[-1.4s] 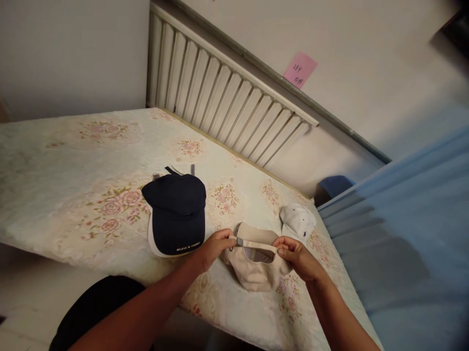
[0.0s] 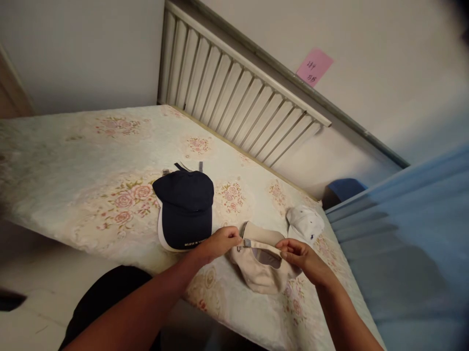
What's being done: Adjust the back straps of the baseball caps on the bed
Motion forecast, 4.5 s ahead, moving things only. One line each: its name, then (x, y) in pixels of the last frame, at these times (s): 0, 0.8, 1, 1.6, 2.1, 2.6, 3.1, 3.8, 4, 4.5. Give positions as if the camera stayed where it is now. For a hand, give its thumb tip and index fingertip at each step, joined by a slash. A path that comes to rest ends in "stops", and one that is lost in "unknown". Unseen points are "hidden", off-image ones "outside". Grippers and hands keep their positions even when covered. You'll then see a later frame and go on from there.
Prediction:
beige baseball cap: (262, 261) (259, 265) (260, 266) stops
left hand: (240, 240)/(237, 244) (240, 242)/(237, 245) (240, 243)/(237, 245) (241, 243)/(237, 245) (242, 244)/(238, 246) (242, 244)/(238, 246) (241, 245)/(240, 246) (241, 258)/(240, 254) stops
right hand: (281, 252)/(278, 250) (252, 250)/(251, 250) (254, 250)/(253, 251) (252, 251)/(250, 248) (247, 243)/(247, 246) (245, 244)/(247, 245) (249, 244)/(247, 244) (251, 258)/(243, 256) (248, 256)/(247, 257) (247, 248)/(249, 252)

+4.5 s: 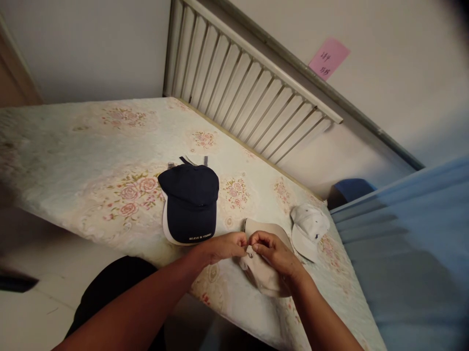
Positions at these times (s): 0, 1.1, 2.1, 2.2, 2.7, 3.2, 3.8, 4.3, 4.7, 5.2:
beige baseball cap: (265, 266) (270, 254) (267, 266) (265, 265) (264, 266) (265, 265) (264, 265) (264, 266) (263, 265) (263, 262)
left hand: (246, 256)/(245, 249) (250, 252)/(248, 249) (246, 258)/(247, 255) (245, 263)/(246, 256) (252, 270)/(247, 258) (253, 261)/(252, 250) stops
right hand: (252, 245)/(254, 248) (273, 267)/(269, 268) (261, 255)/(259, 252) (261, 256)/(258, 253) (259, 258)/(255, 255) (263, 255)/(258, 252) (258, 257)/(258, 263) (260, 258)/(260, 261) (257, 259)/(257, 261) (249, 262)/(257, 261)

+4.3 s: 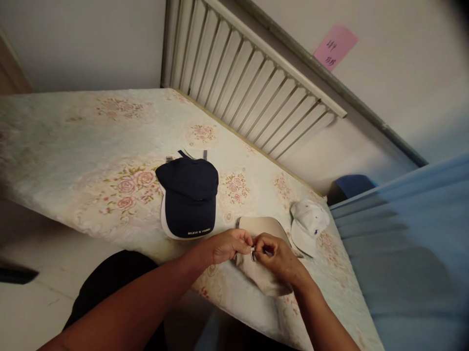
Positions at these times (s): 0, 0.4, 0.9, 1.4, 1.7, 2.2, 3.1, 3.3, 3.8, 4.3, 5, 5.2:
left hand: (251, 253)/(251, 245) (249, 253)/(249, 245) (249, 255)/(249, 248) (250, 252)/(249, 246) (252, 255)/(250, 246) (254, 248)/(252, 248) (256, 260)/(249, 261) (254, 259)/(249, 259) (257, 262)/(252, 261) (252, 266)/(248, 267) (247, 263)/(246, 260) (249, 264)/(249, 262)
right hand: (259, 253)/(259, 256) (256, 254)/(256, 256) (247, 257)/(256, 256) (253, 255)/(254, 249) (257, 253)/(255, 247) (262, 247)/(261, 243) (256, 252)/(253, 245) (256, 249)/(253, 244) (309, 250)/(307, 246) (300, 257)/(303, 265) (295, 258)/(293, 262) (288, 261)/(285, 265)

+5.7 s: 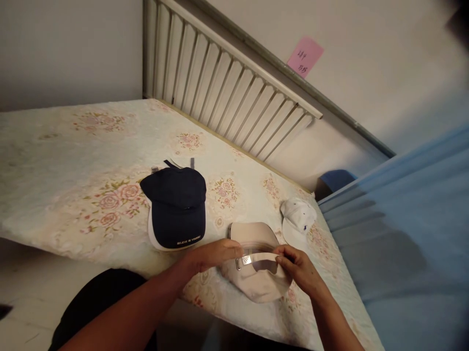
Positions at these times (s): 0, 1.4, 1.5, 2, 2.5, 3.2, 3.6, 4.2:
beige baseball cap: (257, 263) (266, 271) (267, 271) (271, 275) (260, 266) (264, 267) (271, 270) (270, 274)
left hand: (245, 255)/(243, 262) (261, 298)/(257, 293) (266, 301)/(263, 295) (289, 305)/(279, 300) (296, 286)/(289, 283) (302, 295)/(297, 279) (313, 292)/(306, 283) (314, 295)/(309, 292)
right hand: (277, 258)/(275, 260) (312, 283)/(305, 271) (303, 295)/(296, 284) (287, 308)/(279, 296) (294, 303)/(285, 282) (270, 305)/(271, 288) (286, 306)/(282, 289) (290, 310)/(293, 297)

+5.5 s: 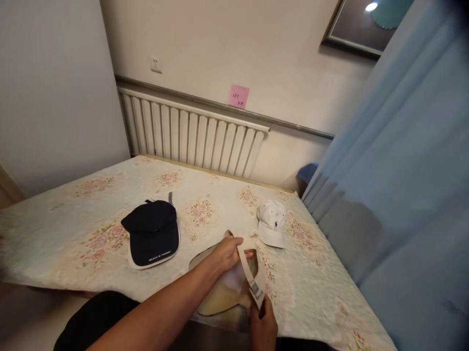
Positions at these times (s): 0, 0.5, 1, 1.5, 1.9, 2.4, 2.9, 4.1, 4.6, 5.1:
beige baseball cap: (229, 278) (230, 262) (228, 256) (229, 253) (229, 255) (233, 258) (238, 259) (227, 254) (232, 261) (227, 261)
left hand: (247, 242)/(246, 234) (235, 231)/(232, 227) (211, 233)/(219, 229) (204, 237)/(214, 229) (205, 242)/(213, 233) (220, 248)/(226, 236) (216, 245)/(229, 240) (205, 244)/(211, 233) (216, 254)/(221, 238) (206, 251)/(217, 238)
right hand: (255, 301)/(258, 292) (253, 293)/(244, 286) (259, 267)/(257, 259) (261, 263)/(262, 253) (262, 258)/(259, 248) (242, 264)/(240, 247) (246, 262)/(248, 248) (252, 266)/(258, 247) (236, 268)/(246, 252) (241, 267)/(246, 256)

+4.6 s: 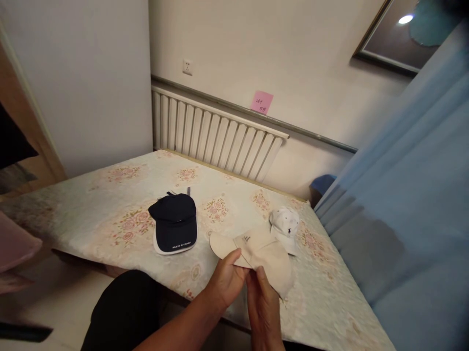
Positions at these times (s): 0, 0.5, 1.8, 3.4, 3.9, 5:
beige baseball cap: (256, 257) (252, 256) (253, 274) (243, 281) (237, 275) (240, 264)
left hand: (243, 248)/(245, 235) (234, 244)/(243, 234) (234, 249)/(247, 255) (228, 243)/(246, 254) (223, 241)/(240, 250) (224, 234)/(242, 240)
right hand: (263, 264)/(268, 251) (266, 264)/(267, 255) (282, 276)/(267, 269) (268, 284)/(247, 280) (263, 290)/(247, 284) unknown

